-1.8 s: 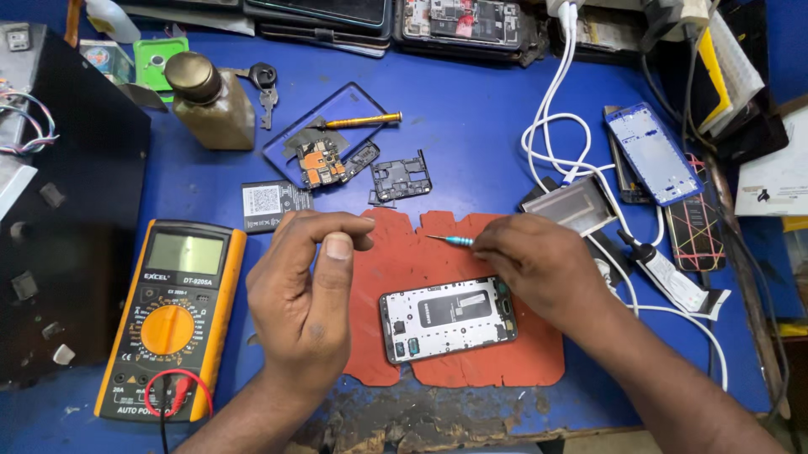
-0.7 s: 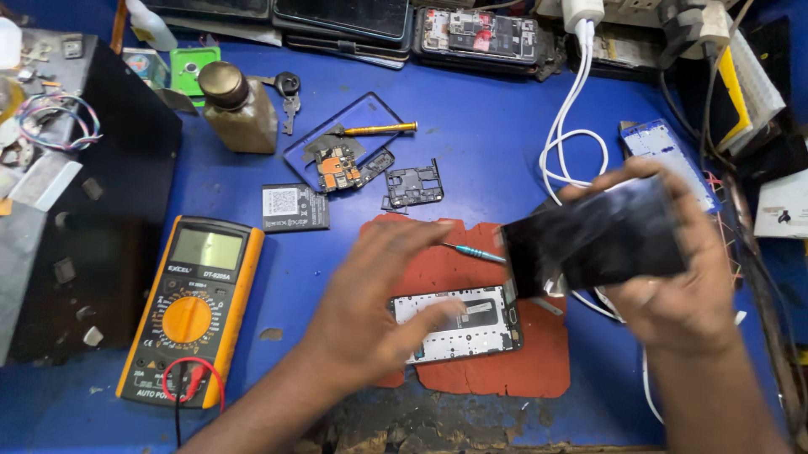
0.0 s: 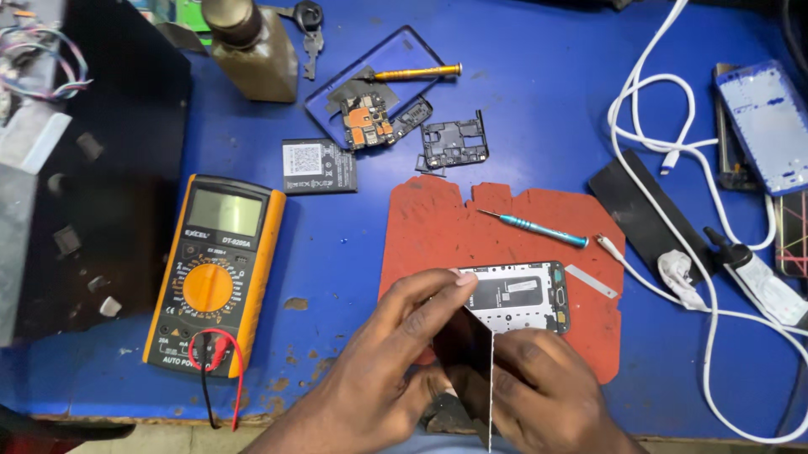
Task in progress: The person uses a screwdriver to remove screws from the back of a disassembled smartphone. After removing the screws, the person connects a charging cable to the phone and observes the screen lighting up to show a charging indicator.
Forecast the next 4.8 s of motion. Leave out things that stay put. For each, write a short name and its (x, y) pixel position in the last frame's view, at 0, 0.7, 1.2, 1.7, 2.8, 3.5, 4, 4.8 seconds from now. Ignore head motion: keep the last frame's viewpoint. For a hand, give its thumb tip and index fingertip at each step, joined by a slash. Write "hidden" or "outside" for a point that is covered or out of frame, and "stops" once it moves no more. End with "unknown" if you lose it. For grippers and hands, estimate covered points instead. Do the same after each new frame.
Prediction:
black phone display panel: (467, 366) (457, 360) (458, 359) (460, 355) (519, 295) (533, 318) (536, 316) (547, 317)
white charging cable: (692, 256) (692, 256) (692, 256) (692, 256) (677, 227) (703, 271) (707, 273) (691, 262)
left hand: (447, 378)/(471, 279) (453, 371)/(458, 278) (459, 361)/(460, 270) (463, 359)/(458, 268) (498, 344)/(519, 249) (510, 354)/(566, 280) (512, 346)/(570, 280) (533, 347)/(609, 311)
right hand: (466, 374)/(474, 359) (473, 377)/(474, 351) (473, 377)/(473, 350) (472, 374)/(474, 345) (643, 257)/(643, 241) (629, 315)/(625, 295) (629, 334)/(625, 314) (607, 326)/(598, 272)

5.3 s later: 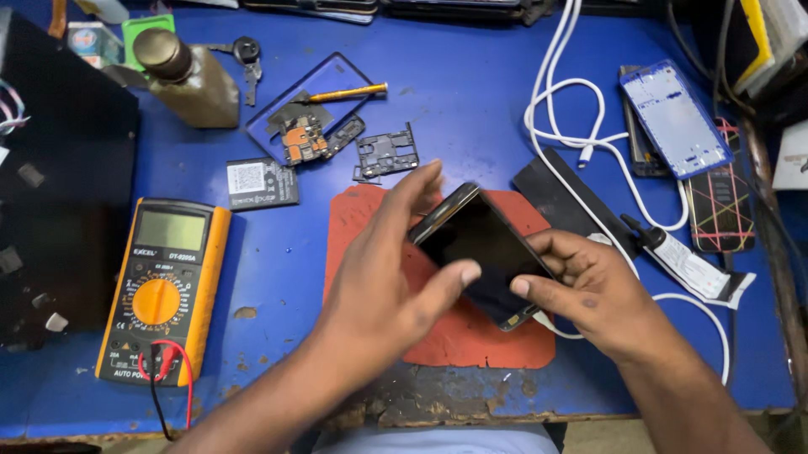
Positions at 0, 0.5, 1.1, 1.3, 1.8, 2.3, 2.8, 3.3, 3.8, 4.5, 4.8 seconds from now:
disassembled smartphone body: (484, 257) (462, 239) (462, 227) (460, 227) stops
black phone display panel: (484, 259) (464, 243) (464, 229) (462, 229) stops
white charging cable: (621, 250) (583, 227) (582, 211) (580, 211) (580, 220) stops
left hand: (470, 271)/(432, 170) (439, 219)/(444, 188) (435, 213)/(439, 177) (433, 215)/(439, 180) (433, 218)/(435, 178) (434, 221)/(436, 181) (433, 218)/(435, 178) (432, 217)/(433, 179) (429, 207)/(437, 187) stops
right hand: (520, 287)/(509, 262) (486, 269)/(470, 232) (478, 257)/(472, 227) (485, 262)/(478, 230) (487, 261)/(479, 232) (486, 265)/(479, 235) (487, 265)/(477, 232) (483, 276)/(472, 229) stops

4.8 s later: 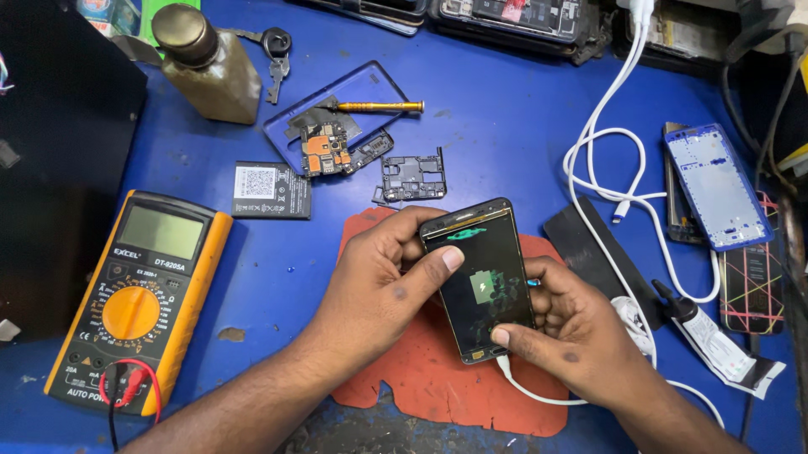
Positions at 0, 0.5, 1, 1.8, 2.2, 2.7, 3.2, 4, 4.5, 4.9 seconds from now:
disassembled smartphone body: (478, 280) (474, 278) (471, 273) (476, 279) (480, 283) (487, 291) (492, 300) (485, 287) (486, 290) (481, 282)
black phone display panel: (480, 284) (476, 281) (472, 277) (479, 284) (482, 288) (490, 296) (494, 305) (487, 292) (489, 294) (483, 285)
left hand: (454, 256)/(464, 231) (448, 246)/(455, 226) (442, 244)/(448, 214) (452, 266)/(459, 236) (459, 272)/(465, 241) (465, 282)/(470, 246) (471, 290)/(477, 252) (468, 279)/(469, 245) (469, 285)/(470, 250) (459, 272)/(464, 240)
right hand: (501, 333)/(492, 279) (527, 327)/(496, 274) (537, 340)/(500, 273) (535, 315)/(501, 303) (537, 314)/(505, 314) (541, 312)/(519, 329) (542, 309)/(527, 337) (525, 315)/(500, 311) (527, 312)/(500, 310) (514, 326)/(492, 300)

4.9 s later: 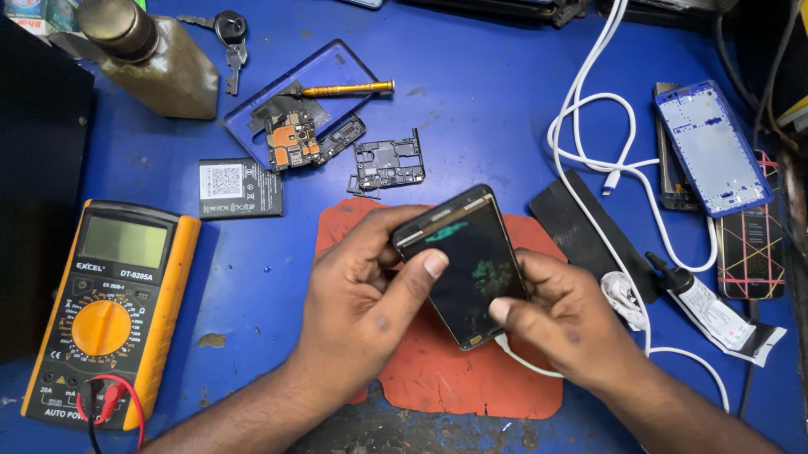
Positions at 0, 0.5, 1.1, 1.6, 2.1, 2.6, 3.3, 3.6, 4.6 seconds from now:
disassembled smartphone body: (462, 267) (469, 271) (470, 269) (457, 267) (459, 272) (460, 272) (458, 265) (457, 260) (442, 245)
black phone display panel: (465, 271) (472, 276) (473, 274) (459, 271) (461, 275) (462, 276) (459, 266) (459, 261) (444, 248)
white charging cable: (626, 274) (628, 275) (629, 273) (627, 274) (625, 278) (625, 278) (643, 286) (645, 287) (632, 279)
left hand: (435, 261)/(439, 226) (444, 270)/(445, 228) (442, 266)/(447, 224) (424, 248)/(431, 221) (429, 251)/(437, 219) (427, 252)/(436, 220) (420, 242)/(424, 206) (447, 270)/(449, 230) (432, 262)/(430, 220)
right hand: (501, 309)/(478, 284) (498, 310)/(474, 278) (499, 305)/(474, 276) (496, 316)/(506, 224) (496, 318)/(505, 223) (494, 318)/(508, 223) (483, 333)/(470, 267) (482, 330)/(467, 270) (486, 334)/(466, 282)

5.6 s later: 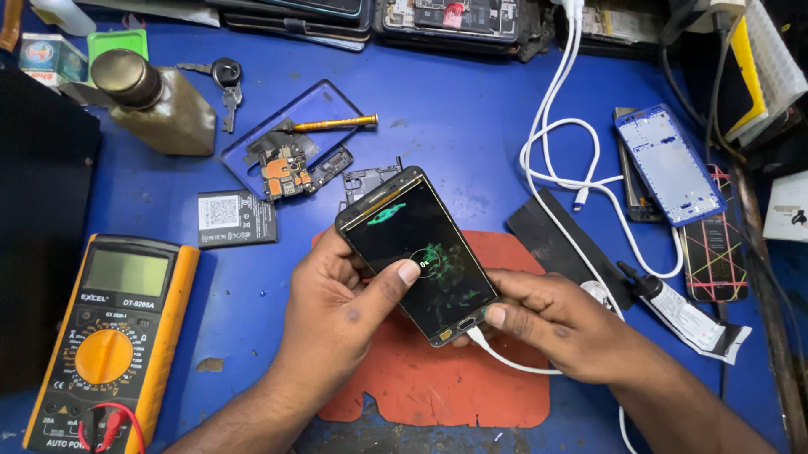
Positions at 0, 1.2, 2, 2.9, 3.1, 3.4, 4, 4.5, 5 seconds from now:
disassembled smartphone body: (418, 257) (426, 265) (456, 256) (445, 283) (446, 284) (446, 284) (443, 288) (441, 303) (442, 306)
black phone display panel: (420, 260) (429, 267) (458, 257) (447, 285) (448, 286) (447, 286) (445, 290) (442, 305) (444, 308)
left hand: (409, 269)/(406, 235) (415, 275)/(412, 237) (451, 329)/(450, 258) (409, 270)/(414, 247) (411, 269)/(414, 249) (410, 269)/(412, 244) (412, 272)/(415, 238) (418, 271)/(421, 245) (384, 297)/(422, 233)
right hand: (496, 313)/(456, 288) (487, 316)/(460, 289) (484, 313)/(465, 275) (478, 333)/(455, 296) (479, 334)/(456, 292) (480, 333)/(458, 295) (481, 338)/(464, 314) (480, 347)/(456, 313) (487, 341)/(466, 316)

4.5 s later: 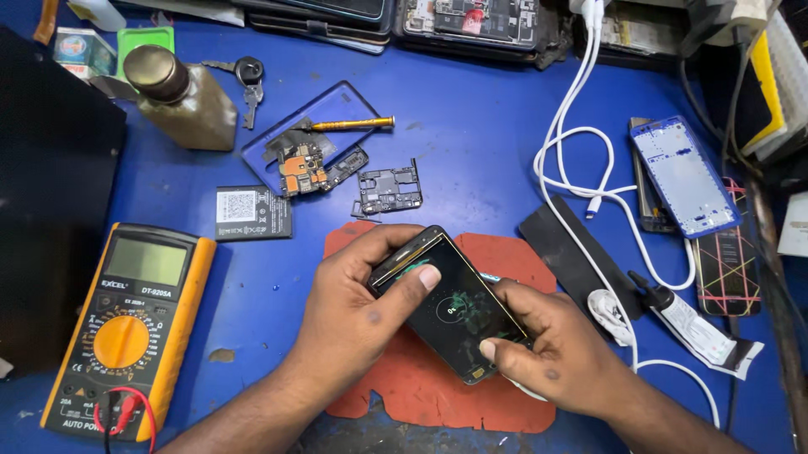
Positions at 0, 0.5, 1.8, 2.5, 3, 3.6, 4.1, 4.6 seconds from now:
disassembled smartphone body: (451, 305) (452, 308) (452, 308) (451, 312) (449, 316) (446, 322) (445, 323) (455, 299)
black phone display panel: (452, 308) (453, 310) (453, 310) (452, 314) (450, 318) (448, 325) (447, 326) (458, 302)
left hand: (430, 273)/(433, 247) (395, 298)/(435, 235) (405, 288)/(437, 241) (409, 289)/(430, 248) (412, 291)/(431, 265) (414, 295)/(424, 283) (415, 295)/(422, 288) (427, 289)/(431, 246)
right hand: (488, 350)/(465, 315) (495, 345)/(474, 319) (496, 342)/(487, 322) (490, 345)/(484, 321) (489, 349)/(486, 329) (484, 358)/(479, 336) (483, 359)/(480, 339) (498, 338)/(495, 330)

